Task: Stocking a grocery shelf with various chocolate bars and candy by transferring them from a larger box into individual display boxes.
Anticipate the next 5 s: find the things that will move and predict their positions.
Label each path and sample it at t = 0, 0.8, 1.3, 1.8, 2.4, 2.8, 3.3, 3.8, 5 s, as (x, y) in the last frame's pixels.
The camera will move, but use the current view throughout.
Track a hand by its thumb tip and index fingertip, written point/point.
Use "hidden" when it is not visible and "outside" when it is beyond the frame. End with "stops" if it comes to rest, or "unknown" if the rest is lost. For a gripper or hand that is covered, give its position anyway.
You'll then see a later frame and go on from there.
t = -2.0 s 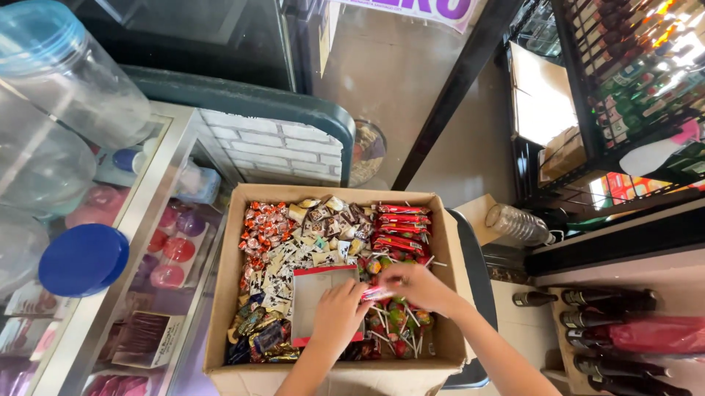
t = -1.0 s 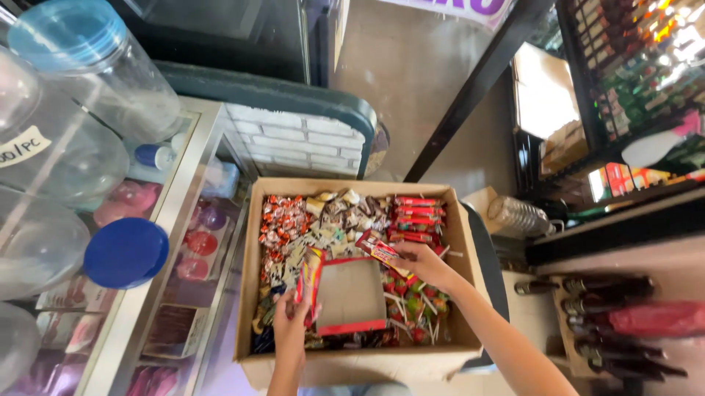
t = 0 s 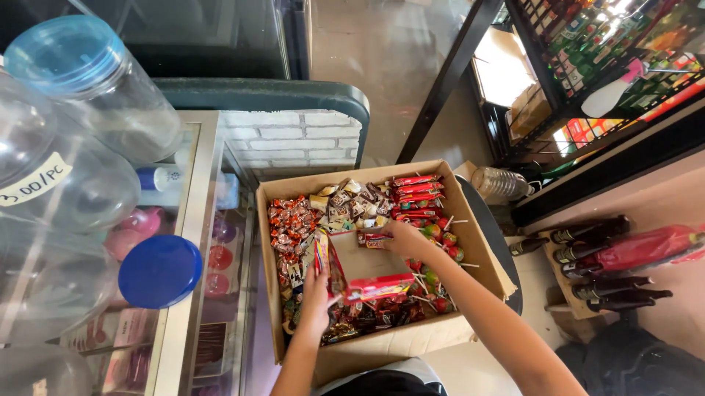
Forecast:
red wrapped chocolate bar: (374, 239) (345, 249) (342, 240) hidden hidden hidden (359, 238) stops
red wrapped chocolate bar: (324, 255) (316, 252) (320, 253) (352, 235) (359, 250) (360, 247) (356, 258) (361, 256) (326, 274)
left hand: (327, 266)/(326, 259) (323, 264)/(321, 254) (328, 269)/(325, 268) (339, 255)/(334, 243) (339, 260)/(344, 251) (340, 253)/(343, 245) (340, 255)/(339, 237) (347, 257)/(349, 239) (393, 210)/(395, 200)
right hand: (383, 245)/(381, 235) (363, 256)/(359, 247) (360, 243)/(359, 228) (363, 241)/(360, 234) (377, 248)/(364, 233) (367, 252)/(367, 227) (368, 249)/(370, 237) (373, 253)/(375, 236) (407, 228)/(401, 222)

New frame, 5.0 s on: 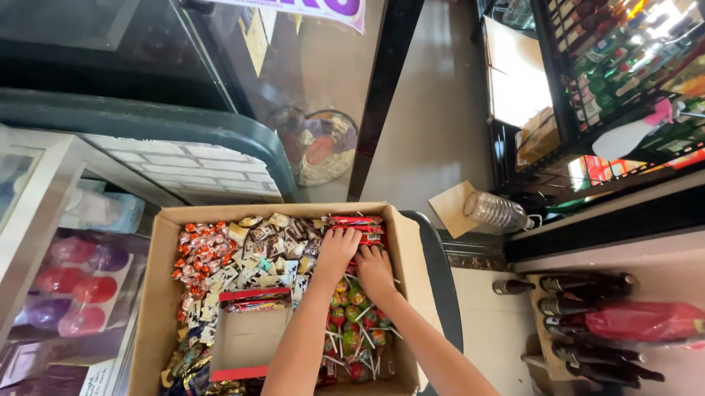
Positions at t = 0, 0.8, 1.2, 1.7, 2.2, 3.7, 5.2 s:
red wrapped chocolate bar: (369, 243) (353, 298) (286, 322) (272, 307) (283, 302) (291, 294) (291, 294)
red wrapped chocolate bar: (358, 232) (303, 260) (221, 294) (211, 307) (251, 302) (292, 321) hidden
red wrapped chocolate bar: hidden hidden hidden hidden hidden (372, 237) (375, 273)
left hand: (350, 245)/(354, 234) (297, 274)/(294, 259) (222, 311)/(220, 298) (208, 324)/(209, 313) (243, 323)/(241, 310) (273, 322)/(276, 313) (339, 240)/(345, 217)
right hand: (363, 268)/(358, 259) (360, 300)/(359, 288) (295, 334)/(296, 315) (283, 319)/(277, 306) (285, 313)/(280, 300) (311, 321)/(310, 312) (380, 290)/(382, 284)

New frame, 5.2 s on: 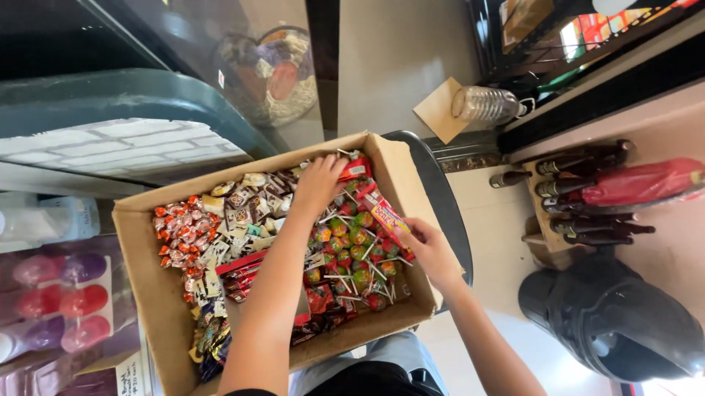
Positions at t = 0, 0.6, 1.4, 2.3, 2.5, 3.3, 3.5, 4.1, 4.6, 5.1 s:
red cardboard display box: (248, 286) (248, 286) (248, 286) (248, 286) (248, 286) (290, 285) (284, 291) outside outside outside
red wrapped chocolate bar: (384, 217) (368, 248) (306, 251) (327, 251) (327, 251) (327, 251) (327, 251) hidden hidden hidden
red wrapped chocolate bar: (352, 171) (291, 224) (227, 259) (319, 269) (321, 271) (316, 278) (316, 278) hidden hidden hidden
left hand: (341, 186)/(345, 160) (282, 221)/(291, 214) (216, 271)/(220, 257) (305, 285)/(306, 271) (306, 282)/(310, 270) (296, 280)/(274, 259) (292, 283)/(271, 264) (264, 390)/(236, 366) outside outside
right hand: (396, 234)/(396, 227) (376, 266)/(372, 258) (308, 266)/(301, 254) (341, 271)/(334, 253) (330, 286)/(329, 272) (336, 272)/(347, 250) (332, 277)/(341, 256) (319, 360)/(319, 332) outside outside

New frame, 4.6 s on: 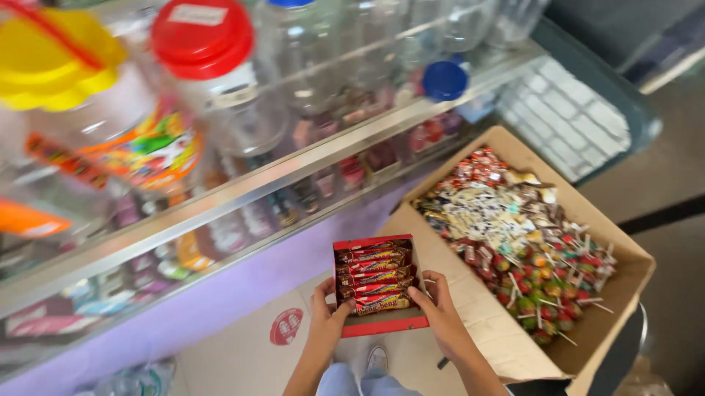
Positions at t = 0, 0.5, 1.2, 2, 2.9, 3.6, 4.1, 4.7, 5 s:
red cardboard display box: (378, 286) (182, 320) outside outside outside outside hidden hidden hidden
clear plastic jar with orange label: (28, 198) (28, 198) (28, 198) (28, 198) (71, 155) (58, 228) (269, 314) (420, 326) (466, 262)
yellow flower-shaped lid with red handle: hidden outside outside outside outside outside (194, 372) (471, 366) (517, 253)
left hand: (349, 301)/(334, 279) (166, 349)/(139, 315) outside outside (36, 244)/outside (19, 286)/(22, 242) (208, 283)/(237, 265) (386, 270)/(397, 266) (430, 228)/(442, 229)
right hand: (414, 289)/(419, 276) (263, 297)/(266, 274) outside outside outside outside (278, 369)/(296, 359) outside/(539, 385) (559, 288)/(570, 276)

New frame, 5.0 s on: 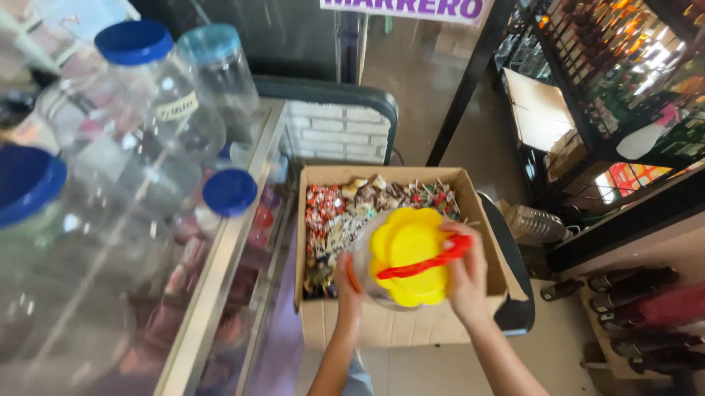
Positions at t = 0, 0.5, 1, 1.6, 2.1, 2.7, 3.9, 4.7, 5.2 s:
clear plastic jar with orange label: (386, 264) (370, 250) (367, 237) (383, 242) stops
yellow flower-shaped lid with red handle: (412, 256) (376, 232) (429, 205) (403, 210) stops
red and green lollipop: hidden hidden hidden hidden hidden hidden (509, 250) (521, 265) (516, 260)
orange and green lollipop: hidden hidden hidden hidden hidden hidden (452, 262) (468, 246) (480, 235)
left hand: (341, 267)/(347, 255) (340, 232)/(342, 218) (353, 234)/(348, 213) (369, 239)/(355, 215) (440, 287)/(445, 281) (440, 282)/(442, 264) (453, 261)/(452, 264) (471, 255)/(477, 248) (483, 245)/(480, 227)
right hand: (451, 244)/(447, 230) (394, 223)/(393, 214) (442, 206)/(435, 202) (421, 226)/(423, 220) (479, 272)/(476, 265) (468, 282)/(462, 265) (520, 257)/(505, 243) (529, 272)/(523, 256) (523, 268)/(516, 251)

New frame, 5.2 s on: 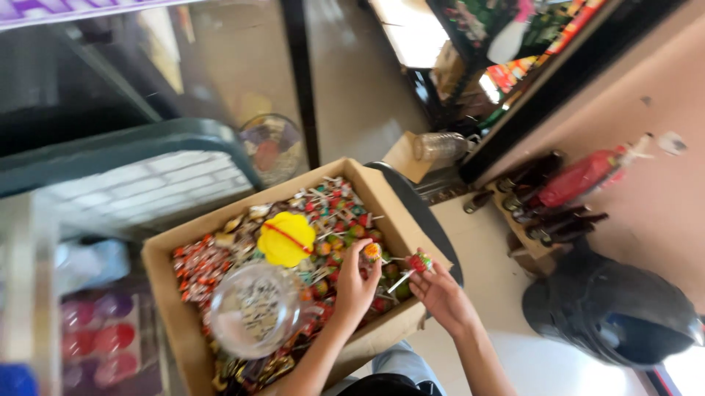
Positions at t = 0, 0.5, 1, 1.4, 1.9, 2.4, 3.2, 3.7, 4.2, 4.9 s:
clear plastic jar with orange label: (258, 310) (258, 310) (276, 325) (266, 320) (265, 324) (252, 324) (267, 330) (273, 327) (268, 328) (273, 317)
red and green lollipop: (420, 263) (355, 266) hidden hidden hidden hidden hidden hidden hidden hidden
orange and green lollipop: (372, 252) (193, 334) (236, 332) (229, 342) (226, 346) (180, 340) (273, 323) hidden hidden hidden
left hand: (379, 262)/(370, 242) (220, 332)/(203, 316) (248, 327)/(243, 310) (245, 331)/(232, 316) (245, 334)/(232, 319) (192, 336)/(194, 316) (243, 327)/(241, 298) (257, 303)/(281, 283) (250, 304)/(273, 282) (251, 296)/(269, 275)
right hand: (428, 273)/(419, 250) (364, 282)/(356, 249) (278, 328)/(261, 313) (272, 309)/(272, 302) (274, 313)/(277, 306) (277, 336)/(271, 331) (282, 331)/(272, 308) (287, 300)/(299, 281) (290, 298)/(290, 285) (277, 297)/(274, 292)

